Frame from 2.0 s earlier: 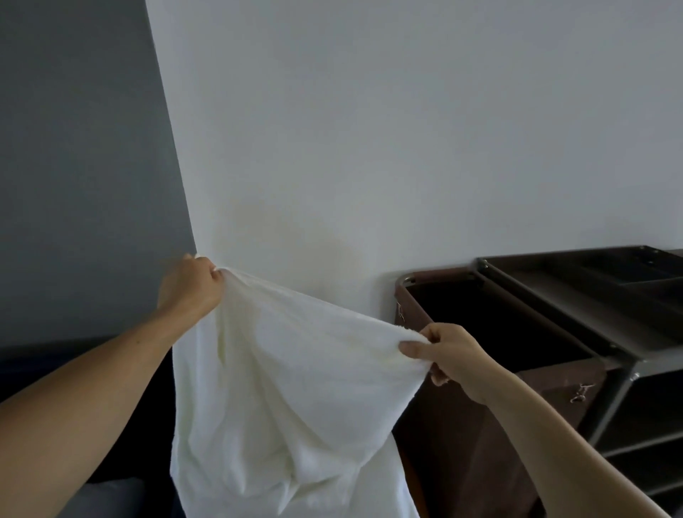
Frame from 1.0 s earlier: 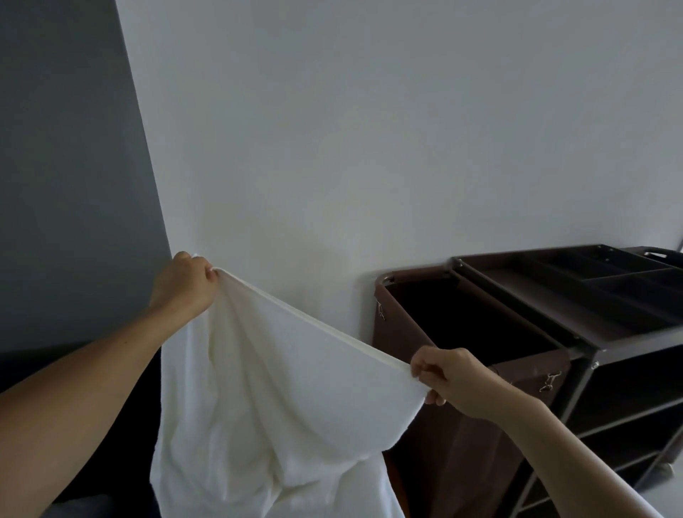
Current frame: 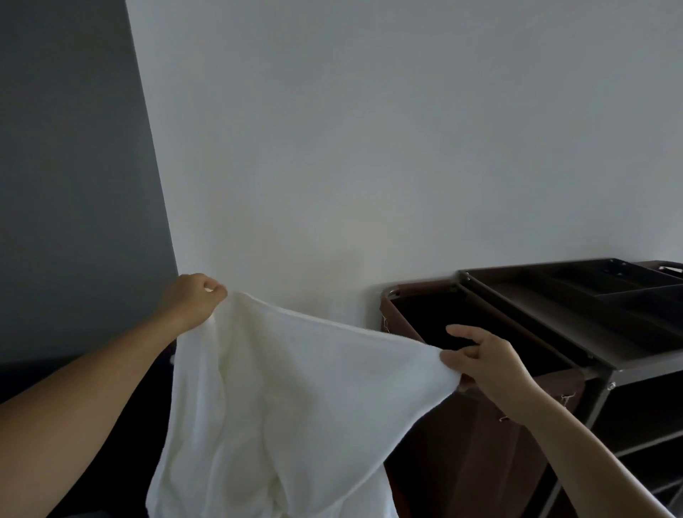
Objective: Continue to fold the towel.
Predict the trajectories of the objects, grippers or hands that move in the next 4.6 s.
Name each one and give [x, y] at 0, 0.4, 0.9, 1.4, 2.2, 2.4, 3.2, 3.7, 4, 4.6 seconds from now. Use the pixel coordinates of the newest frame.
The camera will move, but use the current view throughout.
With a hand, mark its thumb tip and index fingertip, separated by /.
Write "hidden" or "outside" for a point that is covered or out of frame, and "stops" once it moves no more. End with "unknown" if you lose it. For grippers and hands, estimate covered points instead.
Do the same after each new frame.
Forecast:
white towel: [286, 406] [289, 439] [286, 467] [288, 467] [240, 423] [241, 418] [235, 222] [255, 207] [282, 227] [288, 255]
left hand: [225, 288]/[217, 298] [288, 322]/[280, 280] [294, 352]/[288, 361] [306, 361]/[313, 364] [185, 300]/[201, 296] [171, 295]/[188, 289] [36, 42]/[49, 52] [80, 17]/[97, 35] [102, 36]/[105, 50] [136, 102]/[136, 134]
right hand: [441, 357]/[444, 347] [352, 343]/[351, 337] [316, 362]/[309, 340] [312, 361]/[309, 317] [293, 392]/[279, 364] [295, 385]/[289, 359] [338, 49]/[348, 57] outside outside [396, 134]/[411, 150]

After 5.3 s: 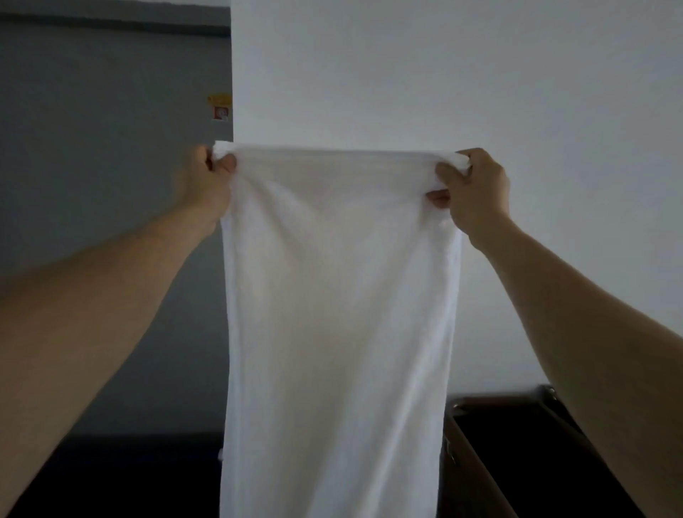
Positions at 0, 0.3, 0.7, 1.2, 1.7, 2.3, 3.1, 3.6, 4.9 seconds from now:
white towel: [337, 331] [337, 339] [313, 503] outside [319, 376] outside outside outside outside
left hand: [229, 152]/[225, 161] [212, 160]/[205, 160] [144, 309]/[150, 318] outside [150, 160]/[150, 158] outside outside [270, 517]/outside outside
right hand: [442, 166]/[448, 166] [459, 172]/[462, 170] [490, 314]/[498, 327] outside [515, 191]/[522, 189] outside outside outside outside

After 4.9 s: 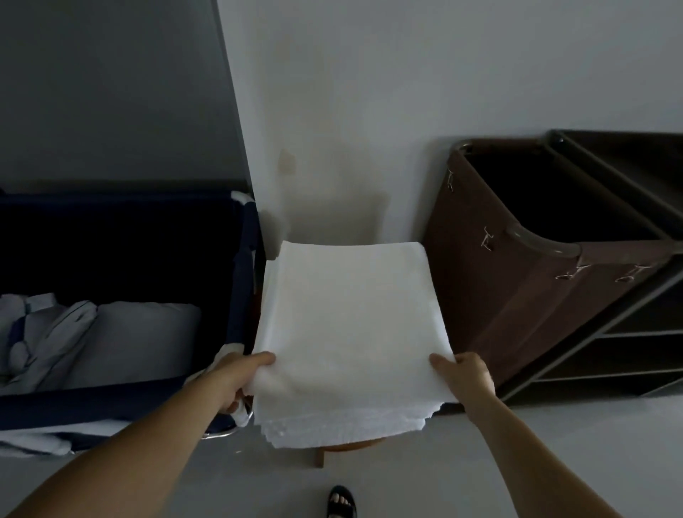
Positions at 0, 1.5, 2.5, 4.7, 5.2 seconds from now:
white towel: [352, 329] [343, 310] [346, 313] hidden [355, 436]
stack of folded white towels: [347, 425] [347, 425] [352, 375] hidden [346, 453]
left hand: [277, 354]/[257, 362] [265, 348]/[268, 349] [285, 324]/[297, 343] unknown
right hand: [429, 353]/[442, 368] [424, 333]/[433, 325] [396, 321]/[398, 338] unknown

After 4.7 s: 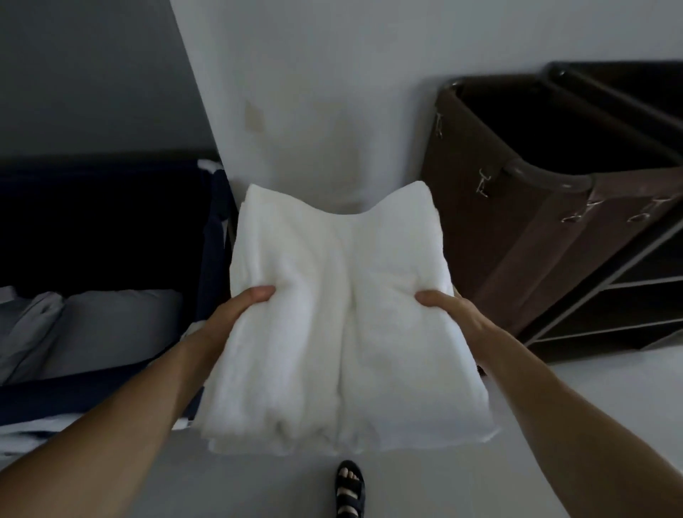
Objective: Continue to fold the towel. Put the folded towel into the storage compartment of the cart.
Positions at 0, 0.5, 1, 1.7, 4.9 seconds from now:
white towel: hidden [344, 411] [357, 398] outside hidden
stack of folded white towels: hidden [343, 444] [359, 436] outside hidden

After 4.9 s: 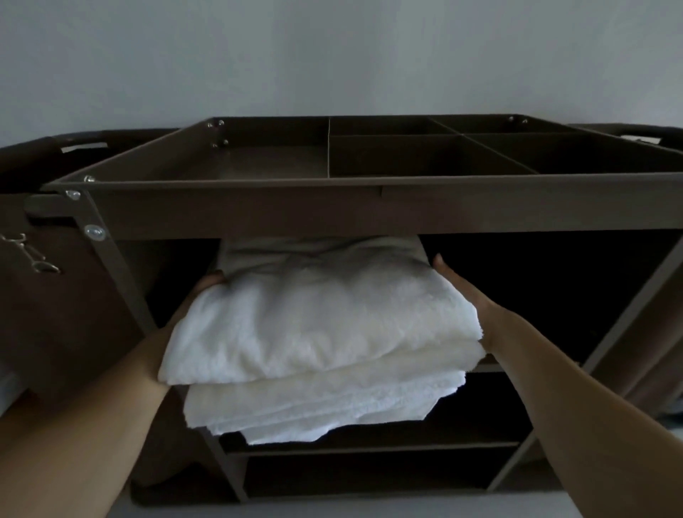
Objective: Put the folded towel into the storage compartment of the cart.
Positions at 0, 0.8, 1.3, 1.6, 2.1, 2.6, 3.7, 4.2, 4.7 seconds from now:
white towel: hidden [319, 325] [318, 325] [319, 325] [312, 321] [314, 327] [307, 315] [303, 276] [307, 277]
stack of folded white towels: hidden [322, 385] [321, 388] [319, 391] [310, 387] [313, 392] [305, 387] [306, 323] [306, 323]

